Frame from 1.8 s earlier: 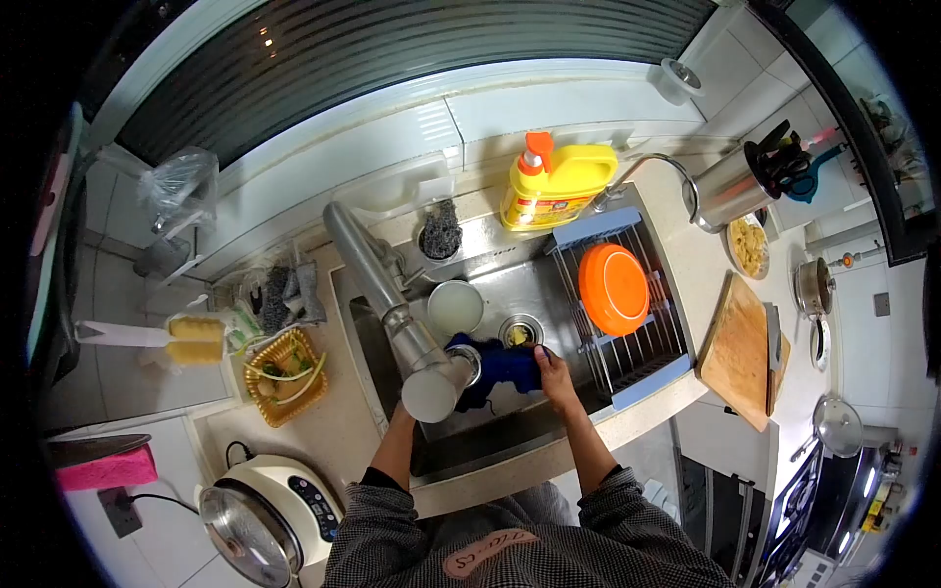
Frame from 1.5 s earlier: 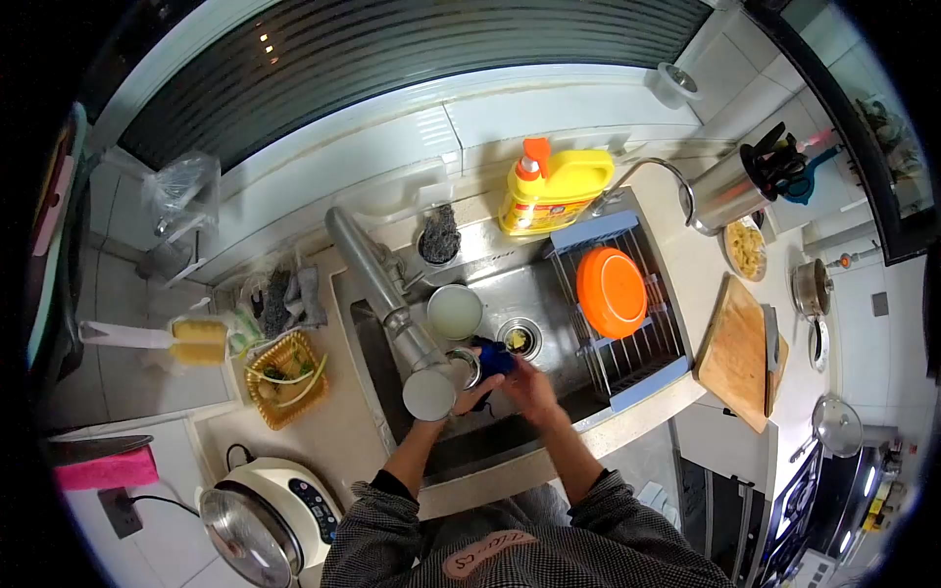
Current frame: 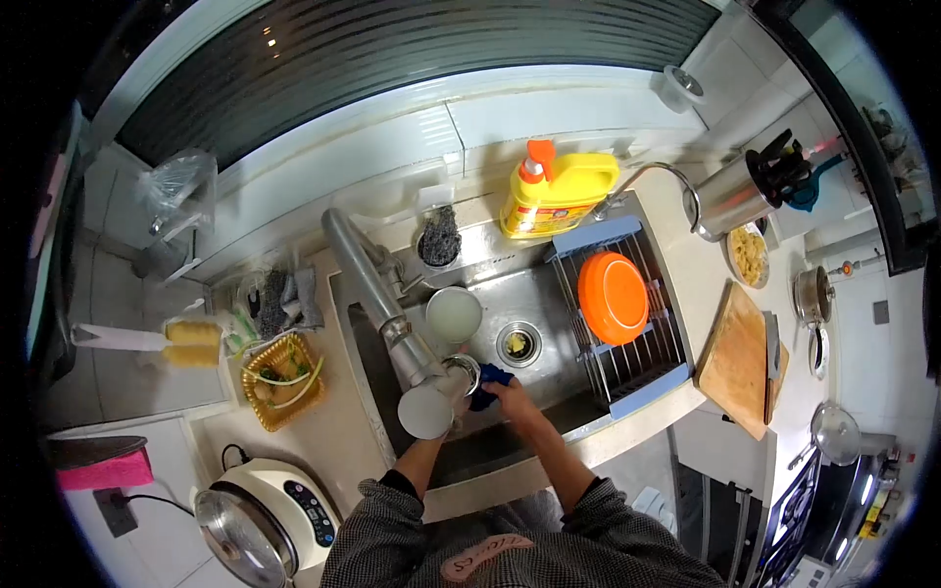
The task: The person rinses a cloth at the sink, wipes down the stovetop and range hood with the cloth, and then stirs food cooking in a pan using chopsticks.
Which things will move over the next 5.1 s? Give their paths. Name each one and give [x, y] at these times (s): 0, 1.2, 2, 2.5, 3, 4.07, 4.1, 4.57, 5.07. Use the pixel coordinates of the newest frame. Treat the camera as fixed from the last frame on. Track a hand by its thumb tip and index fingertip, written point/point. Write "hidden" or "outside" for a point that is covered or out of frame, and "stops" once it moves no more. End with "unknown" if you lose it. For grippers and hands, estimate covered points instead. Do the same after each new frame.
dark blue cloth: [490, 382] [493, 372] [503, 380] [511, 386] [489, 388] [475, 380] stops
left hand: [466, 373]/[467, 362] [485, 380]/[472, 362] [497, 363]/[487, 365] [518, 385]/[511, 362] [478, 364]/[486, 384] [453, 369]/[443, 350] [450, 372]/[442, 354] [482, 368]/[477, 362] [465, 412]/[444, 397]
right hand: [484, 379]/[481, 370] [502, 357]/[491, 360] [497, 373]/[479, 371] [504, 355]/[483, 364] [490, 372]/[482, 382] [478, 361]/[462, 364] [482, 360]/[467, 363] [487, 362]/[489, 343] [482, 337]/[485, 337]

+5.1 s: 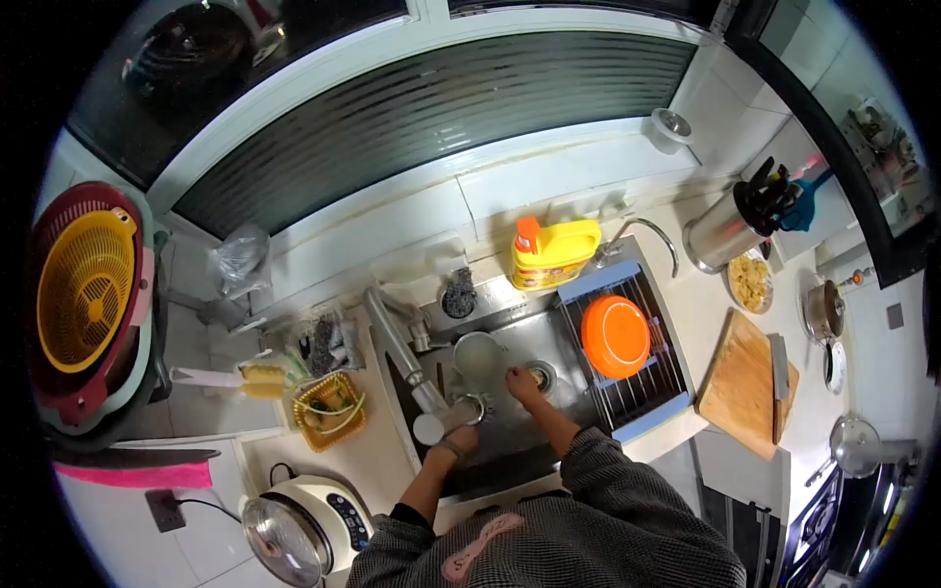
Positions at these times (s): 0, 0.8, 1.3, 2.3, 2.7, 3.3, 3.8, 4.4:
dark blue cloth: [491, 411] [485, 413] [495, 388] [507, 396] [495, 395] [508, 396] [498, 399] [518, 381]
left hand: [484, 439]/[468, 426] [489, 428]/[494, 409] [521, 417]/[521, 406] [518, 398]/[510, 387] [499, 381]/[486, 375] [521, 414]/[510, 385] [491, 379]/[490, 393] [494, 413]/[492, 395]
right hand: [502, 374]/[505, 374] [542, 367]/[551, 370] [501, 373]/[483, 380] [503, 383]/[490, 386] [505, 385]/[489, 382] [517, 374]/[489, 381] [499, 389]/[485, 391] [533, 357]/[531, 370]

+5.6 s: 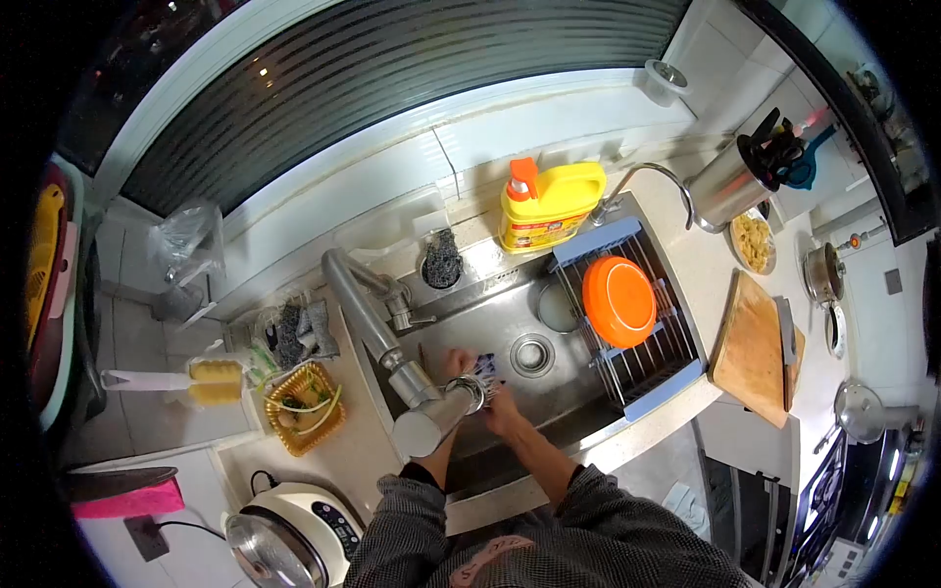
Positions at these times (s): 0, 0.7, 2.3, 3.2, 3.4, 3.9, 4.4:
dark blue cloth: [484, 372] [496, 375] [499, 393] hidden hidden [489, 378] [481, 366]
left hand: [487, 370]/[483, 366] [435, 380]/[449, 377] [518, 389]/[507, 379] [511, 379]/[496, 365] [498, 362]/[488, 362] [475, 385]/[471, 368] [498, 386]/[495, 373]
right hand: [485, 372]/[466, 372] [514, 374]/[505, 371] [482, 396]/[480, 384] [495, 355]/[473, 365] [488, 365]/[473, 373] [497, 373]/[495, 369] [511, 363]/[488, 371]

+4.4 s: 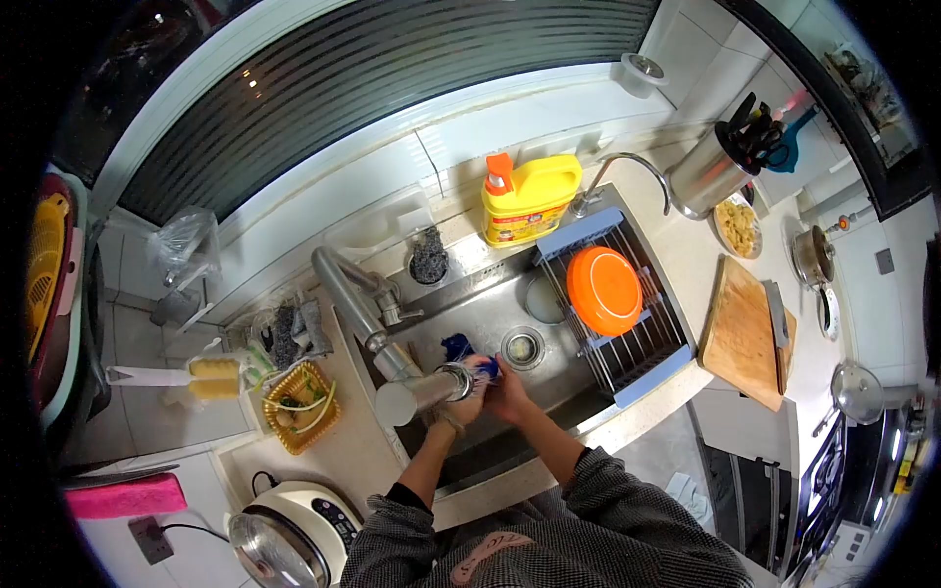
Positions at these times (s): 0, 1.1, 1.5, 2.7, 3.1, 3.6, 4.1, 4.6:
dark blue cloth: [470, 359] [490, 365] [490, 369] [475, 397] [489, 369] [497, 358] [479, 379] [485, 379]
left hand: [486, 376]/[483, 364] [515, 392]/[504, 382] [502, 372]/[488, 370] [456, 371]/[468, 372] [474, 403]/[465, 397] [463, 366]/[449, 359] [490, 369]/[478, 358] [482, 358]/[485, 349]
right hand: [500, 355]/[478, 364] [502, 348]/[484, 355] [489, 359]/[468, 358] [477, 369]/[475, 374] [512, 348]/[506, 347] [535, 347]/[528, 346] [486, 373]/[473, 370] [487, 362]/[471, 361]

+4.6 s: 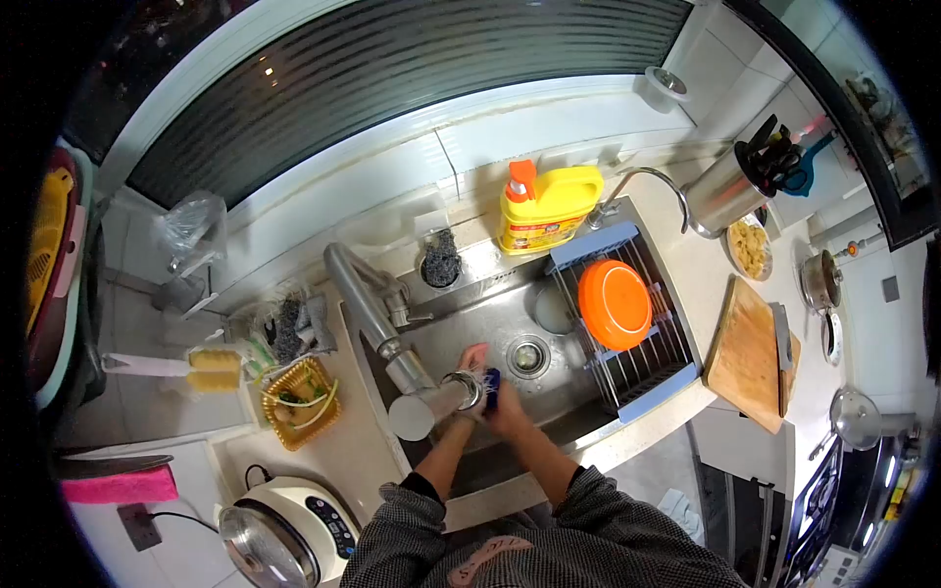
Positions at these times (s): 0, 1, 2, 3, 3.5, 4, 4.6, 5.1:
dark blue cloth: [490, 387] [479, 397] [515, 374] [485, 388] [483, 368] [487, 377] [491, 387] [473, 397]
left hand: [489, 366]/[492, 357] [430, 381]/[455, 361] [482, 396]/[476, 368] [482, 355]/[476, 353] [504, 364]/[499, 360] [465, 362]/[470, 375] [473, 389]/[469, 372] [463, 393]/[454, 377]
right hand: [493, 369]/[476, 367] [476, 386]/[480, 374] [519, 381]/[517, 359] [496, 370]/[480, 373] [473, 416]/[474, 411] [469, 409]/[470, 392] [510, 374]/[509, 361] [425, 310]/[420, 329]

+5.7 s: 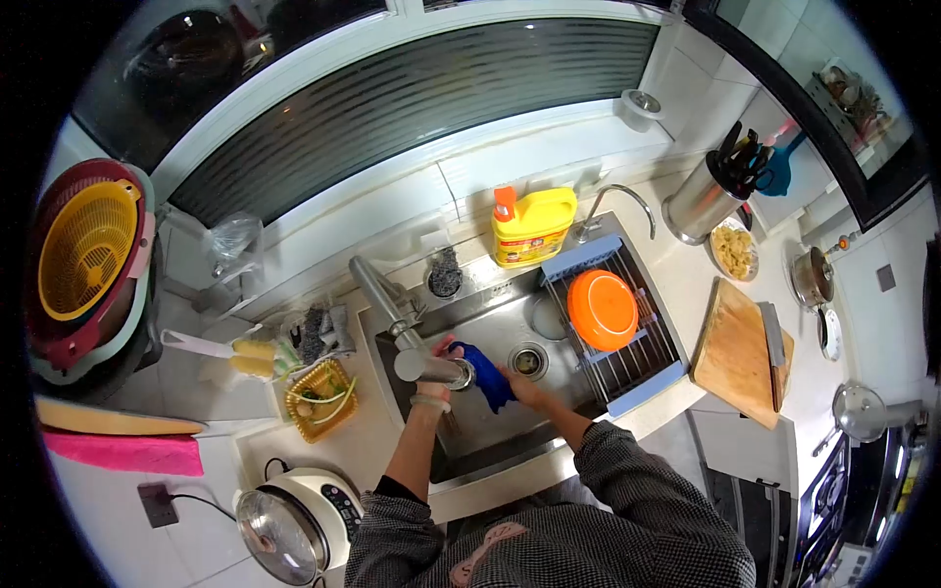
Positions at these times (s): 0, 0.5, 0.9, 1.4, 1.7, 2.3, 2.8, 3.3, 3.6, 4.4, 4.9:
dark blue cloth: [485, 375] [512, 381] [513, 393] [517, 397] [511, 402] [552, 350] [538, 383] [545, 503] [572, 445] [565, 407] [561, 389]
left hand: [453, 353]/[451, 339] [508, 419]/[514, 399] [500, 393]/[510, 373] [523, 416]/[516, 414] [520, 408]/[521, 400] [538, 398]/[525, 391] [550, 386]/[538, 343] [535, 483]/[612, 445] [619, 379]/[615, 404] [514, 346]/[527, 353] [539, 331]/[577, 352]
right hand: [495, 368]/[487, 375] [506, 381]/[499, 387] [512, 423]/[519, 415] [525, 390]/[516, 380] [521, 394]/[507, 376] [534, 350]/[531, 356] [523, 408]/[513, 389] [588, 506]/[565, 537] [584, 471]/[576, 459] [519, 390]/[525, 379] [572, 440]/[549, 430]

